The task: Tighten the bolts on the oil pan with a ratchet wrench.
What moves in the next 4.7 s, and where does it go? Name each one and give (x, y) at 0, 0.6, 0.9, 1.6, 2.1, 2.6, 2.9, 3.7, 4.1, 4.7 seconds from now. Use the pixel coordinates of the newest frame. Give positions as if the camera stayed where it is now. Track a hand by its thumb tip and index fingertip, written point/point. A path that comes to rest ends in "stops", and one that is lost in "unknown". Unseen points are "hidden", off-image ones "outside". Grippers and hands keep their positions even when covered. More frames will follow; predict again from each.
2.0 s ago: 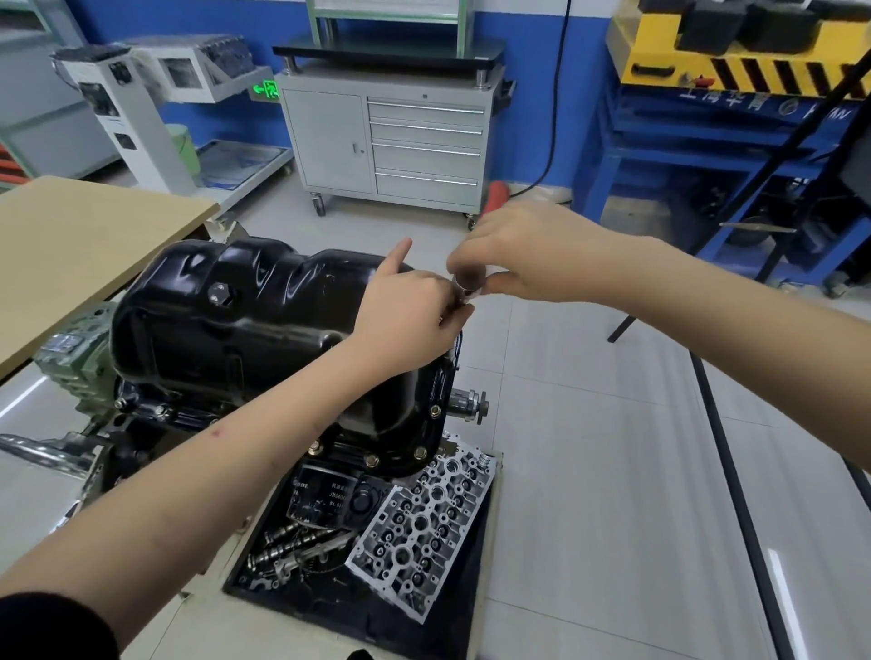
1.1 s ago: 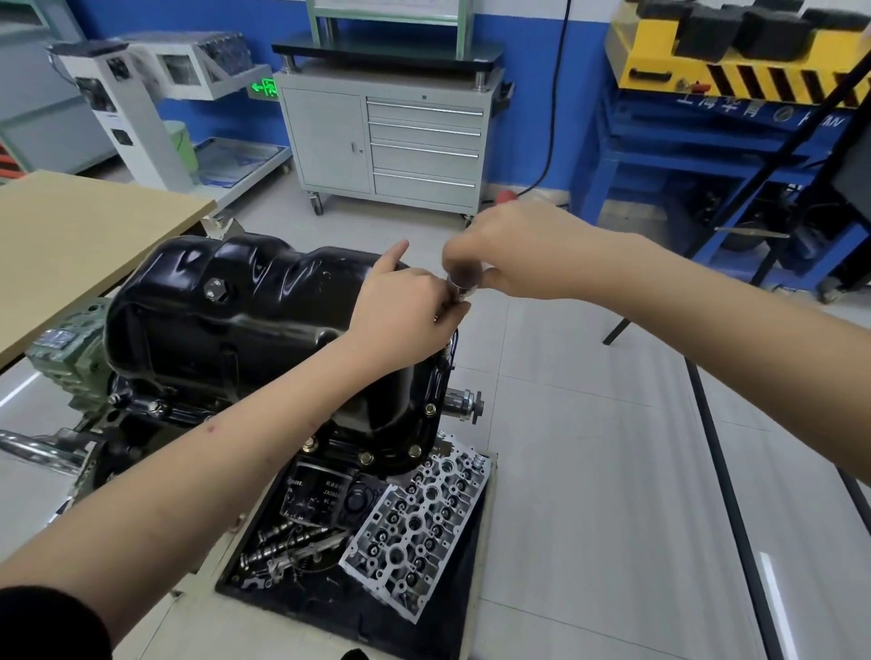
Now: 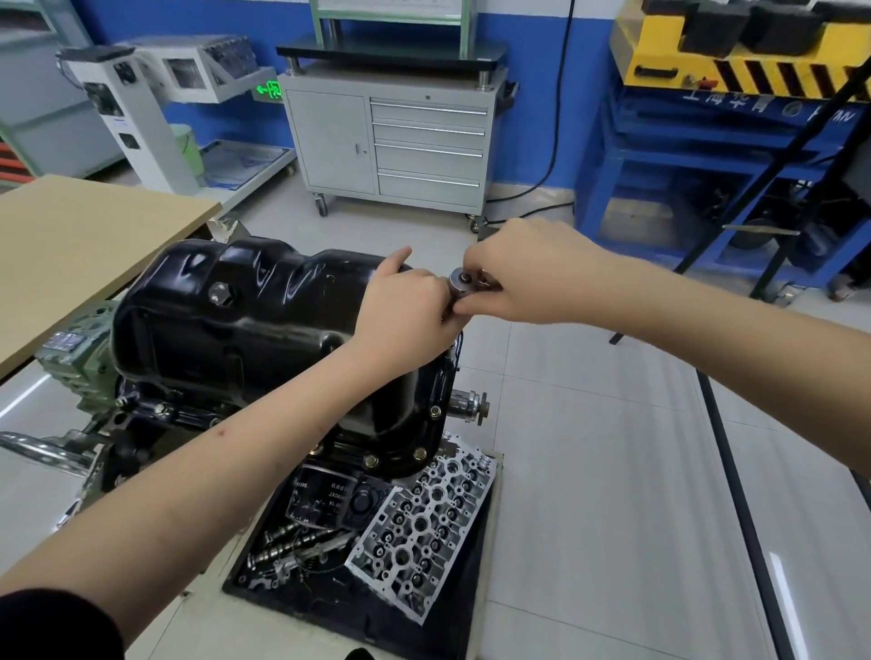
red-handled ratchet wrench: (528, 279) (530, 280) (537, 292) (532, 319) (520, 323) (484, 290) (515, 345) (499, 304) (504, 309) (522, 351)
left hand: (462, 292)/(432, 317) (468, 289)/(437, 315) (459, 289)/(435, 312) (464, 326)/(431, 350) (457, 349)/(433, 352) (439, 359)/(414, 374) (438, 352)/(417, 366) (459, 334)/(434, 344) (459, 342)/(420, 371) (452, 345)/(419, 363)
right hand: (448, 294)/(475, 275) (451, 297)/(455, 270) (440, 293)/(465, 288) (433, 334)/(449, 321) (432, 357)/(447, 346) (434, 346)/(422, 328) (424, 351)/(453, 322) (449, 341)/(436, 320) (446, 341)/(439, 322) (428, 354)/(465, 331)

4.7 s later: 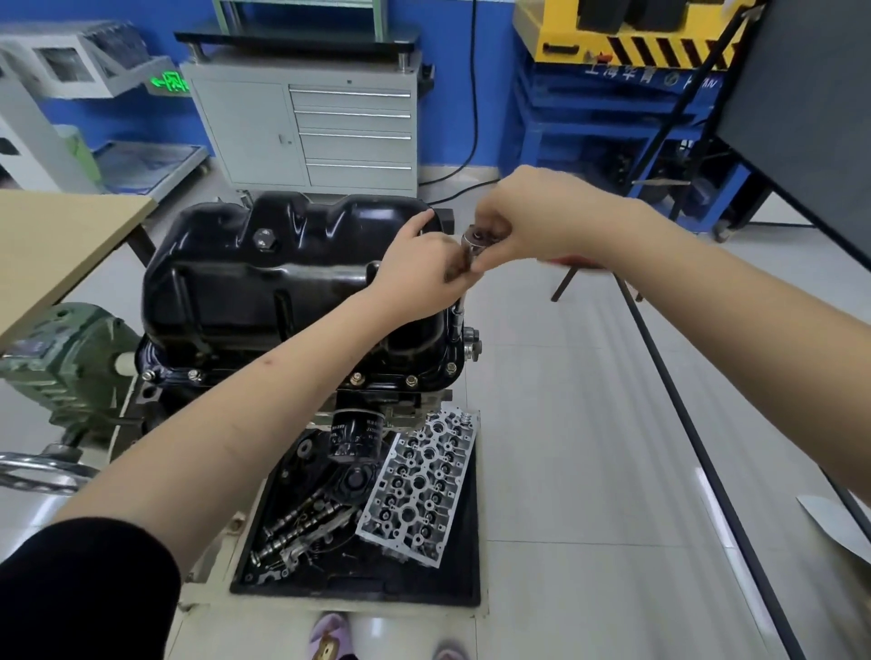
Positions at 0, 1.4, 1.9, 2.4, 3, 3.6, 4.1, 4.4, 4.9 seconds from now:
red-handled ratchet wrench: (538, 250) (539, 265) (537, 282) (536, 292) (544, 260) (529, 229) (500, 216) (540, 280) (539, 282)
right hand: (466, 262)/(492, 240) (461, 260)/(502, 241) (461, 256)/(513, 250) (463, 265)/(511, 252) (464, 255)/(492, 245) (471, 259)/(468, 241) (471, 258)/(455, 240) (460, 269)/(478, 248) (460, 264)/(505, 251)

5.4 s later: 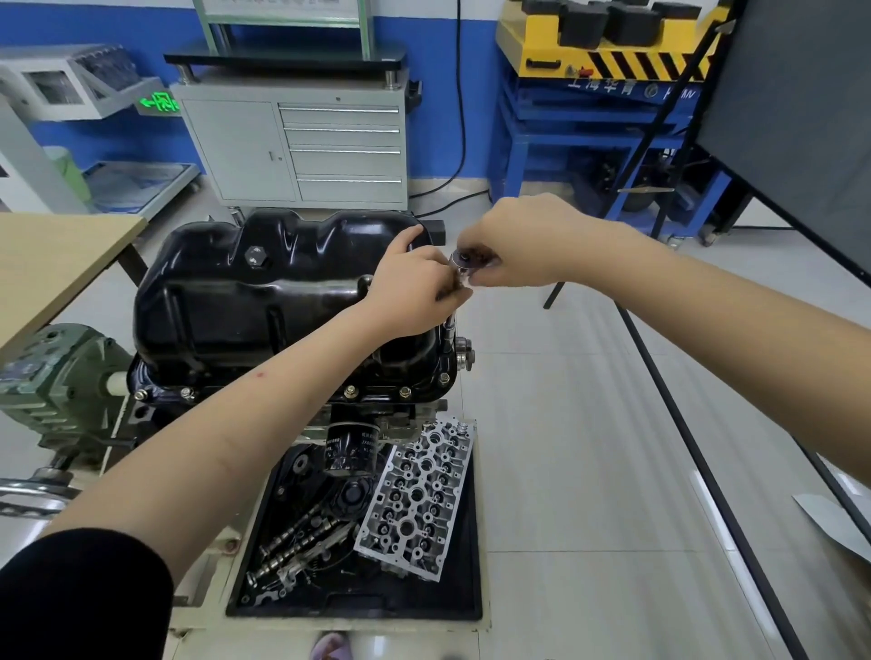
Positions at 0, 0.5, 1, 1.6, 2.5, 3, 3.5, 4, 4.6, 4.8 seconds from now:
red-handled ratchet wrench: (525, 254) (516, 239) (480, 228) (521, 250) (512, 241) (527, 285) (519, 305) (521, 306) (511, 239) (522, 302)
right hand: (460, 263)/(470, 253) (458, 270)/(463, 254) (458, 265)/(453, 248) (451, 271)/(477, 253) (452, 271)/(468, 251) (451, 277)/(485, 261) (447, 278)/(490, 255) (447, 273)/(485, 257) (461, 272)/(461, 252) (448, 279)/(495, 266)

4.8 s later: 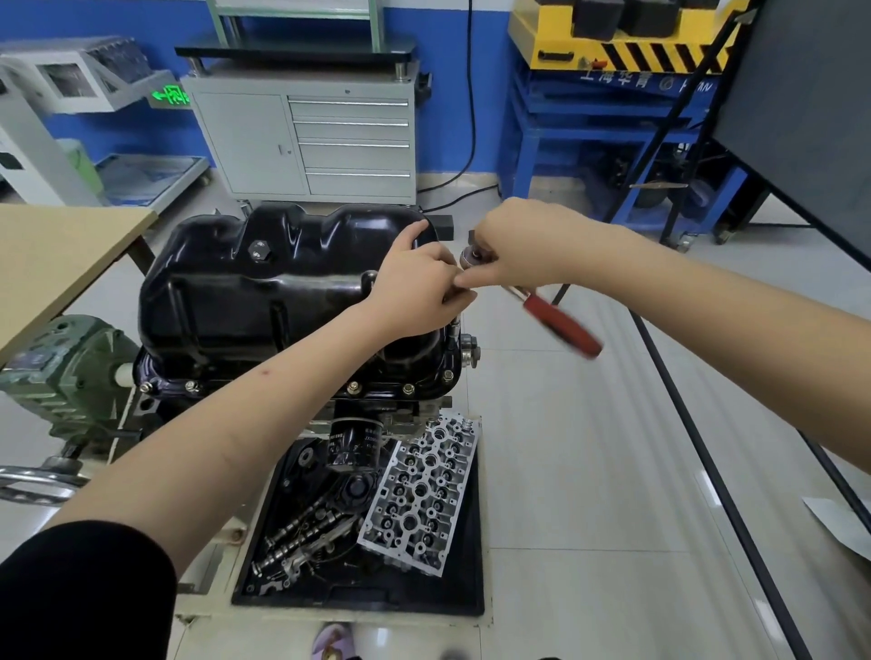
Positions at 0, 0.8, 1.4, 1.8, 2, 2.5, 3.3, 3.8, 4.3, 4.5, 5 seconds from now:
red-handled ratchet wrench: (528, 299) (519, 239) (532, 297) (532, 258) (533, 280) (536, 274) (534, 268) (535, 288) (477, 344) (504, 355) (520, 300)
left hand: (464, 281)/(447, 290) (460, 286)/(441, 292) (470, 281)/(453, 286) (458, 291)/(440, 297) (458, 294)/(439, 303) (470, 281)/(454, 285) (466, 291)/(447, 301) (502, 234)/(480, 281) (500, 222)/(476, 265) (510, 238)/(475, 281) (470, 273)/(454, 283)
right hand: (453, 275)/(501, 262) (464, 267)/(470, 246) (453, 275)/(492, 263) (453, 274)/(470, 248) (450, 275)/(473, 260) (450, 265)/(481, 267) (465, 274)/(470, 259) (490, 294)/(513, 317) (460, 301)/(458, 339) (459, 312)/(473, 329) (446, 259)/(475, 246)

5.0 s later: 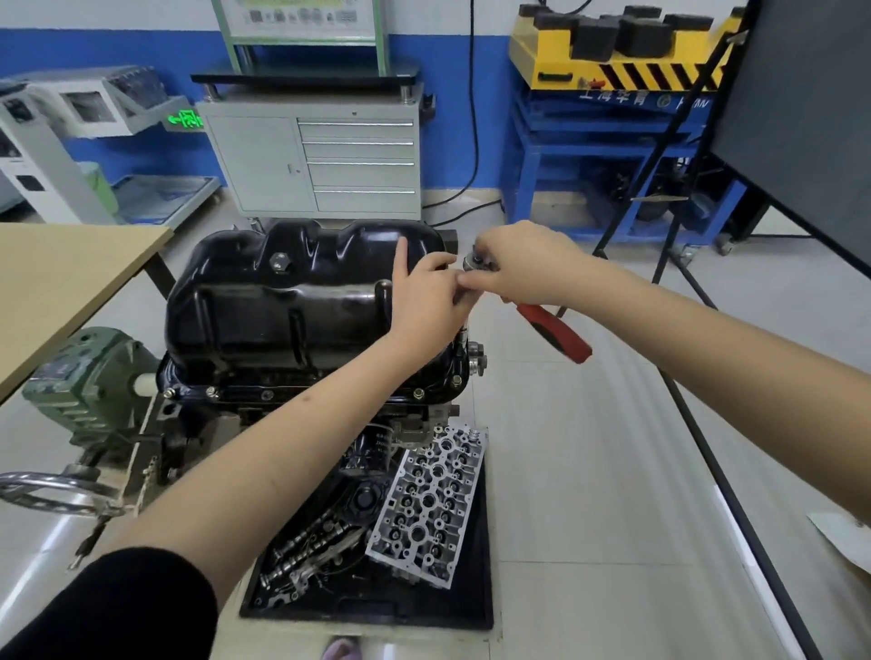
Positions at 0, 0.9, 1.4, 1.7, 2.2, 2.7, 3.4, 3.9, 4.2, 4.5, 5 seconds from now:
red-handled ratchet wrench: (525, 306) (532, 273) (550, 242) (542, 296) (538, 304) (531, 341) (498, 265) (482, 263) (537, 310) (526, 277) (536, 307)
left hand: (477, 282)/(461, 291) (469, 286)/(458, 292) (485, 261)/(459, 292) (481, 312)/(455, 337) (476, 326)/(466, 328) (470, 330)/(461, 341) (472, 333)/(469, 337) (474, 330)/(451, 352) (469, 322)/(460, 336) (474, 329)/(460, 347) (472, 330)/(465, 342)
right hand: (454, 268)/(481, 256) (451, 278)/(473, 266) (461, 247)/(489, 239) (456, 301)/(480, 296) (450, 309)/(486, 304) (446, 319)/(490, 299) (475, 309)/(465, 294) (471, 313)/(453, 305) (452, 304)/(482, 285) (460, 312)/(488, 288) (448, 320)/(489, 295)

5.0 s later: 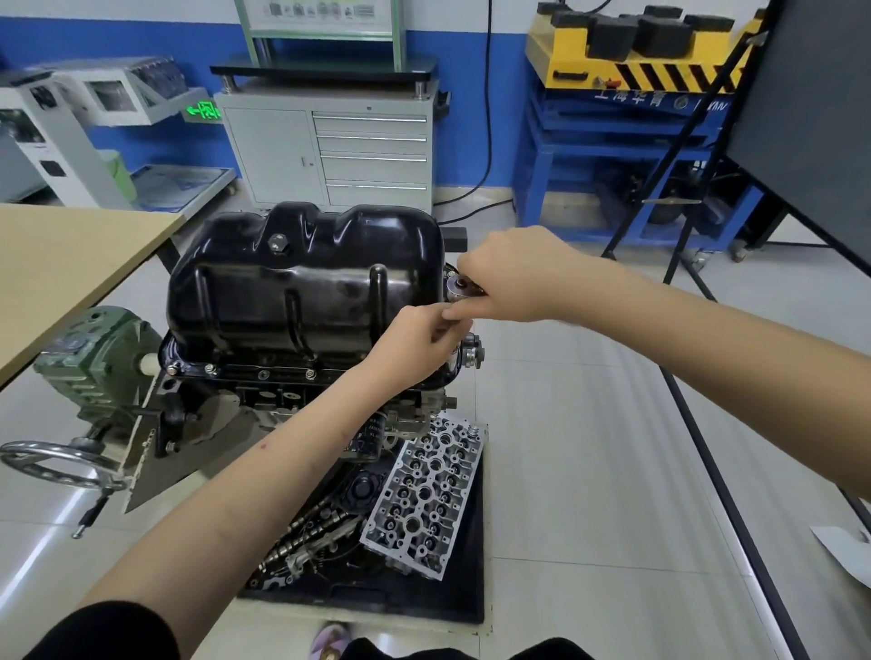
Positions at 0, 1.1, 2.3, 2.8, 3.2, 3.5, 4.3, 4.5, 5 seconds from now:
red-handled ratchet wrench: (527, 295) (525, 288) (517, 270) (515, 268) (488, 257) (526, 302) (493, 263) (524, 327) (525, 325)
right hand: (437, 304)/(480, 282) (445, 301)/(467, 286) (455, 299)/(478, 286) (462, 305)/(472, 291) (467, 305)/(459, 294) (437, 307)/(475, 292) (457, 305)/(454, 292) (439, 298)/(470, 288) (442, 292)/(472, 276)

